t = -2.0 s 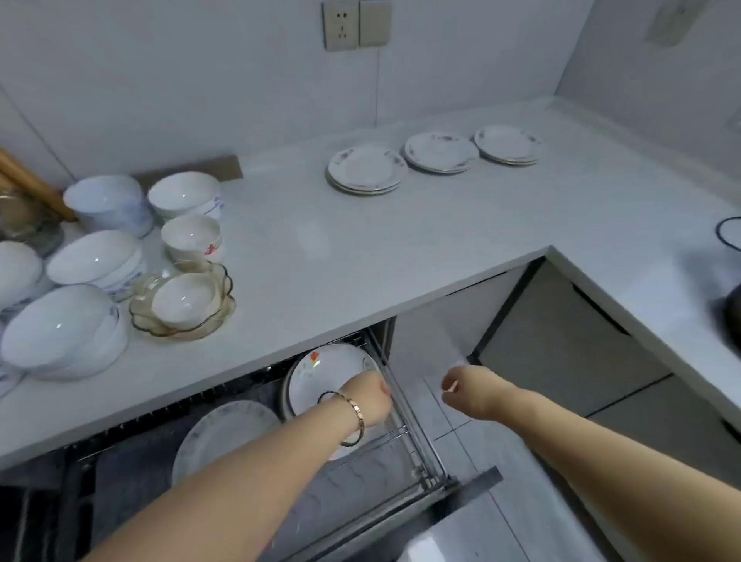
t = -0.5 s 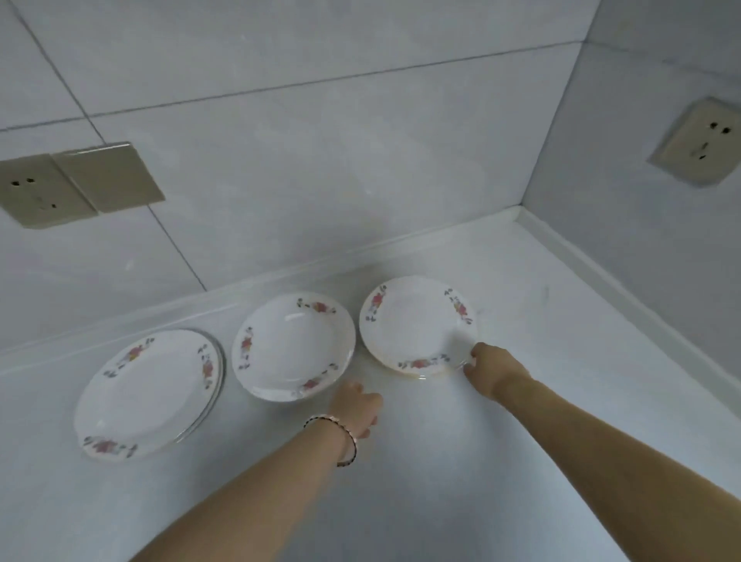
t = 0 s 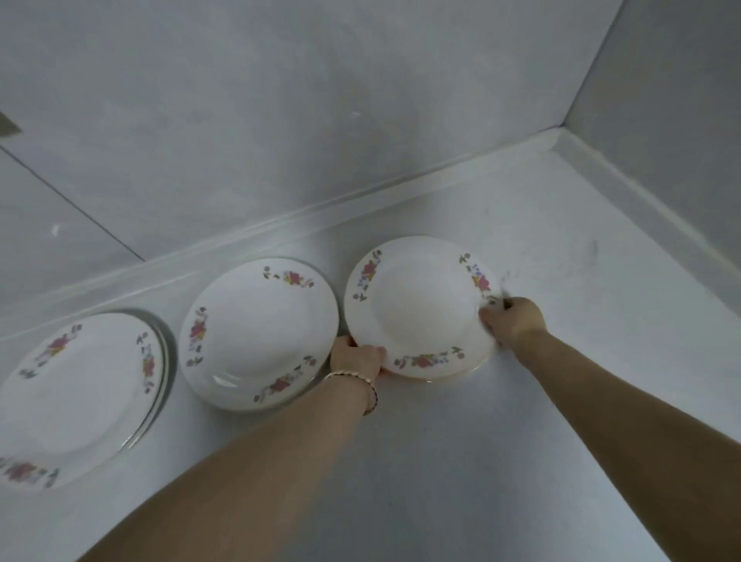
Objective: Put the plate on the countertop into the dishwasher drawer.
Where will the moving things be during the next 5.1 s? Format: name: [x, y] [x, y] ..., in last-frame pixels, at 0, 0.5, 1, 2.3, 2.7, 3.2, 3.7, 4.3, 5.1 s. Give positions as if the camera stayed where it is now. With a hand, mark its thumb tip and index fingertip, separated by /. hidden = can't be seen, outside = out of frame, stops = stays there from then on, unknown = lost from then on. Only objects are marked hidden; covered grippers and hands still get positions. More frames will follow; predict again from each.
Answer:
stack of white floral plates: [421, 308] [349, 492] outside outside outside outside outside outside outside
left hand: [384, 354]/[373, 342] outside/[263, 517] outside outside outside outside outside outside unknown
right hand: [483, 310]/[491, 310] [452, 524]/[456, 512] outside outside outside outside outside outside outside

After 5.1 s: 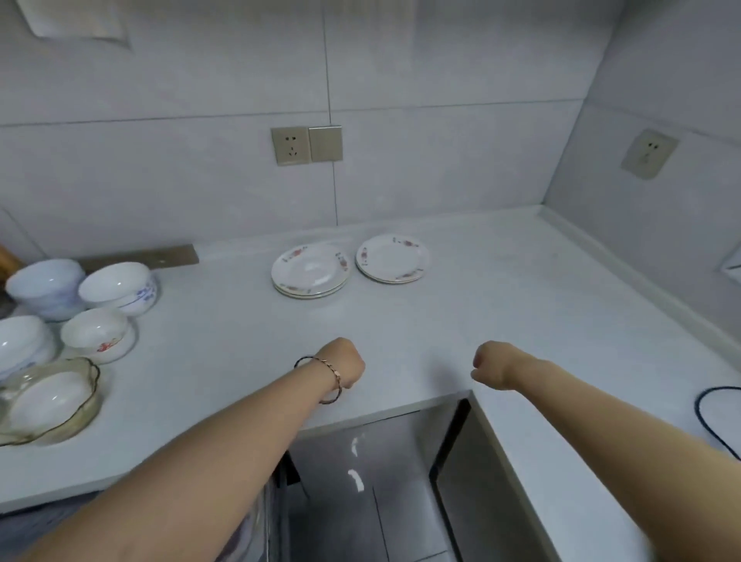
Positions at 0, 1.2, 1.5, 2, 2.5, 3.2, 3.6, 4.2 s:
stack of white floral plates: [393, 258] [394, 261] [403, 269] [401, 328] [291, 479] outside outside outside
left hand: [351, 361]/[358, 369] [372, 280]/[366, 279] [376, 284]/[374, 277] [371, 365]/[363, 354] outside/[231, 532] outside outside outside
right hand: [478, 369]/[482, 370] [424, 267]/[424, 271] [436, 281]/[436, 286] [449, 336]/[447, 340] [352, 475]/[354, 473] outside outside outside

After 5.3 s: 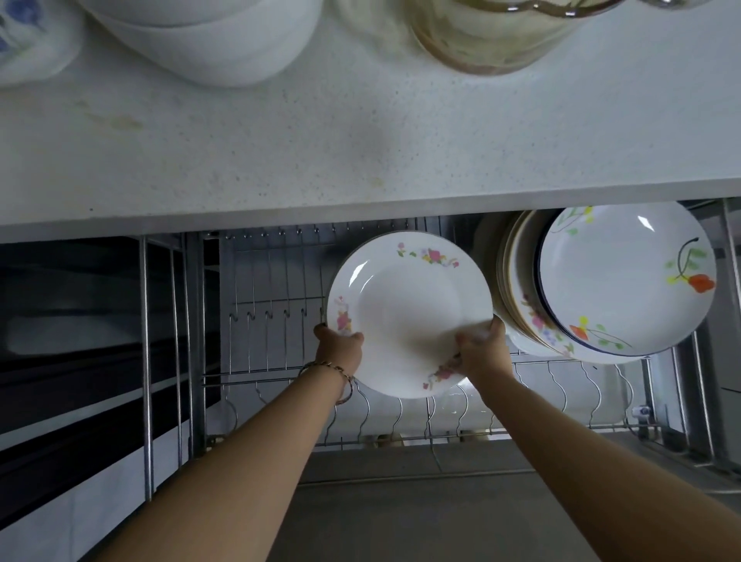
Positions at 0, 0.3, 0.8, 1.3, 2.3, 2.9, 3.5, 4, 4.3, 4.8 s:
stack of white floral plates: outside outside outside outside outside outside outside outside outside [548, 471]
left hand: [358, 338]/[333, 330] [349, 339]/[323, 331] [692, 294]/outside outside outside outside unknown
right hand: [455, 340]/[475, 321] [465, 341]/[491, 334] outside outside outside outside outside outside outside [738, 468]/[719, 481]

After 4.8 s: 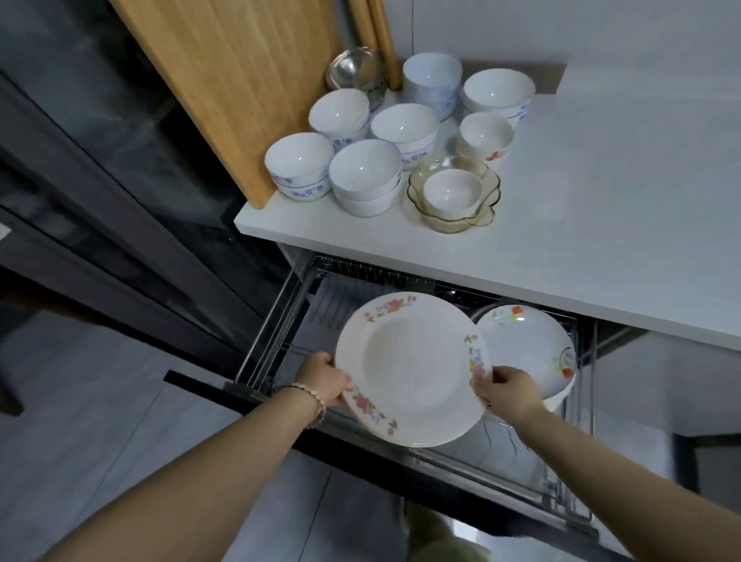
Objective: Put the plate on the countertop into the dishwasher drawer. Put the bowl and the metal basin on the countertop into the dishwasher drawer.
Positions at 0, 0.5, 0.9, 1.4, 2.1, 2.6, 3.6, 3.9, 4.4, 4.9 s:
stack of white floral plates: [413, 369] [396, 350] [403, 347] stops
scalloped amber glass dish with small white bowl: [453, 195] [453, 195] [453, 195] [453, 195] [453, 195] [445, 259] [333, 293] [335, 299] [334, 297] [341, 299]
left hand: [348, 383]/[346, 369] [348, 340]/[350, 341] [356, 334]/[358, 330] [376, 317]/[373, 317] [418, 202]/[413, 207] [409, 269]/[410, 244] [296, 324]/[298, 328] [291, 332]/[293, 327] [299, 325]/[306, 322] [341, 179]/[339, 184]
right hand: [475, 373]/[478, 394] [435, 349]/[431, 368] [438, 365]/[434, 378] [420, 374]/[423, 374] [478, 208]/[483, 229] [472, 275]/[474, 245] [324, 312]/[345, 305] [327, 318]/[346, 312] [338, 320]/[337, 318] [378, 177]/[390, 195]

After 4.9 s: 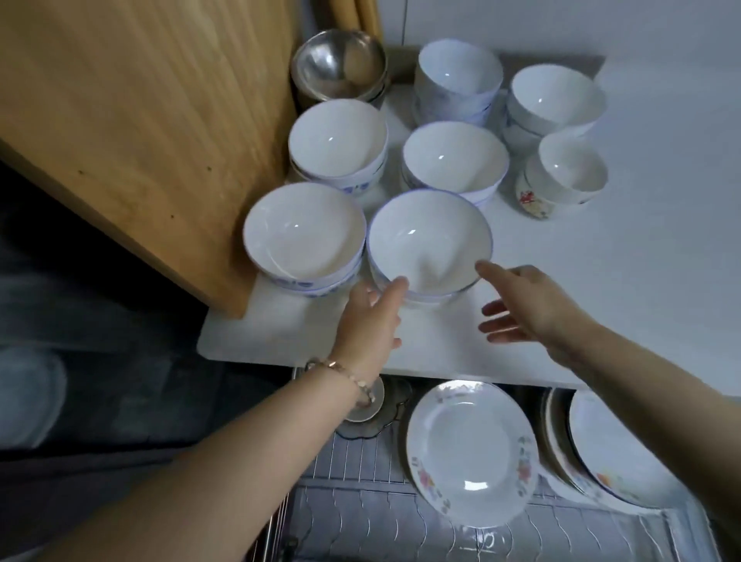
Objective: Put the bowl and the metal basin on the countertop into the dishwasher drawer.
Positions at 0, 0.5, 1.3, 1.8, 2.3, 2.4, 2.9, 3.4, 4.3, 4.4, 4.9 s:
stack of blue-rimmed white bowls: [430, 246] [513, 326] outside outside outside outside outside [679, 555] [679, 555] [679, 555] hidden
stack of blue-rimmed white bowls: [306, 238] [306, 238] [306, 238] [306, 238] [306, 238] [306, 238] [306, 238] [306, 238] [413, 308] [473, 345] outside
left hand: [411, 275]/[397, 277] [483, 346]/[467, 311] outside/[618, 537] outside/[610, 525] outside/[607, 517] outside/[611, 522] [637, 554]/[621, 540] [488, 343]/[502, 338] [382, 311]/[373, 294] [427, 359]/[425, 323] outside/[690, 537]
right hand: [472, 264]/[478, 281] [572, 375]/[558, 328] outside/[683, 547] [708, 557]/[690, 526] [687, 532]/[661, 493] [690, 530]/[665, 500] [726, 546]/[697, 525] [598, 362]/[573, 361] [468, 331]/[448, 302] [539, 373]/[509, 336] outside

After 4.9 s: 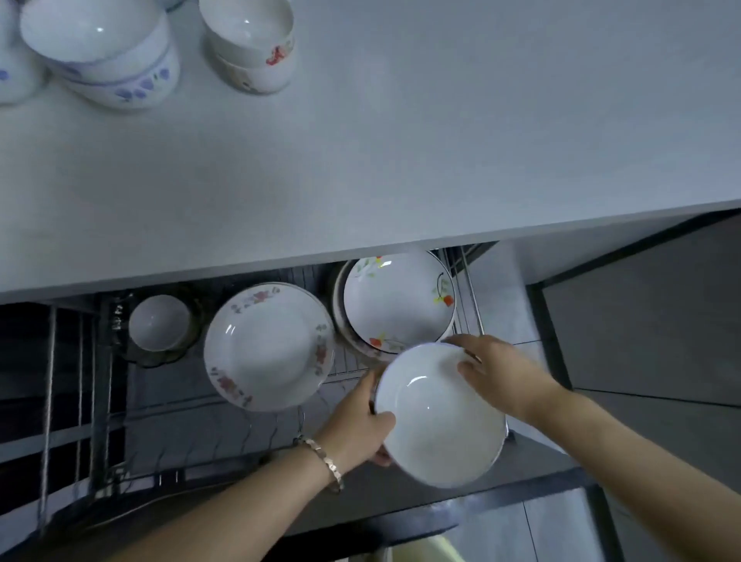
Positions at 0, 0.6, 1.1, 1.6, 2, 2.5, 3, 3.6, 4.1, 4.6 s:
stack of blue-rimmed white bowls: [440, 414] [454, 402] [455, 403] [460, 390] stops
stack of white bowls with blue flowers: [104, 46] [104, 46] [104, 46] [104, 46] [118, 39] [120, 153] [303, 402] [362, 420] [365, 410] [359, 409]
left hand: [385, 415]/[395, 368] [422, 406]/[420, 377] [414, 397]/[401, 385] [185, 247]/[200, 238] [37, 194]/[31, 178] [41, 145]/[68, 156] [248, 424]/[265, 378] [328, 427]/[336, 406] [334, 418]/[340, 408] [310, 409]/[313, 423]
right hand: [461, 359]/[438, 334] [476, 362]/[456, 347] [467, 372]/[461, 348] [246, 205]/[252, 206] [117, 55]/[148, 83] [186, 200]/[184, 183] [354, 410]/[337, 370] [382, 380]/[379, 372] [386, 381]/[382, 374] [356, 378]/[352, 373]

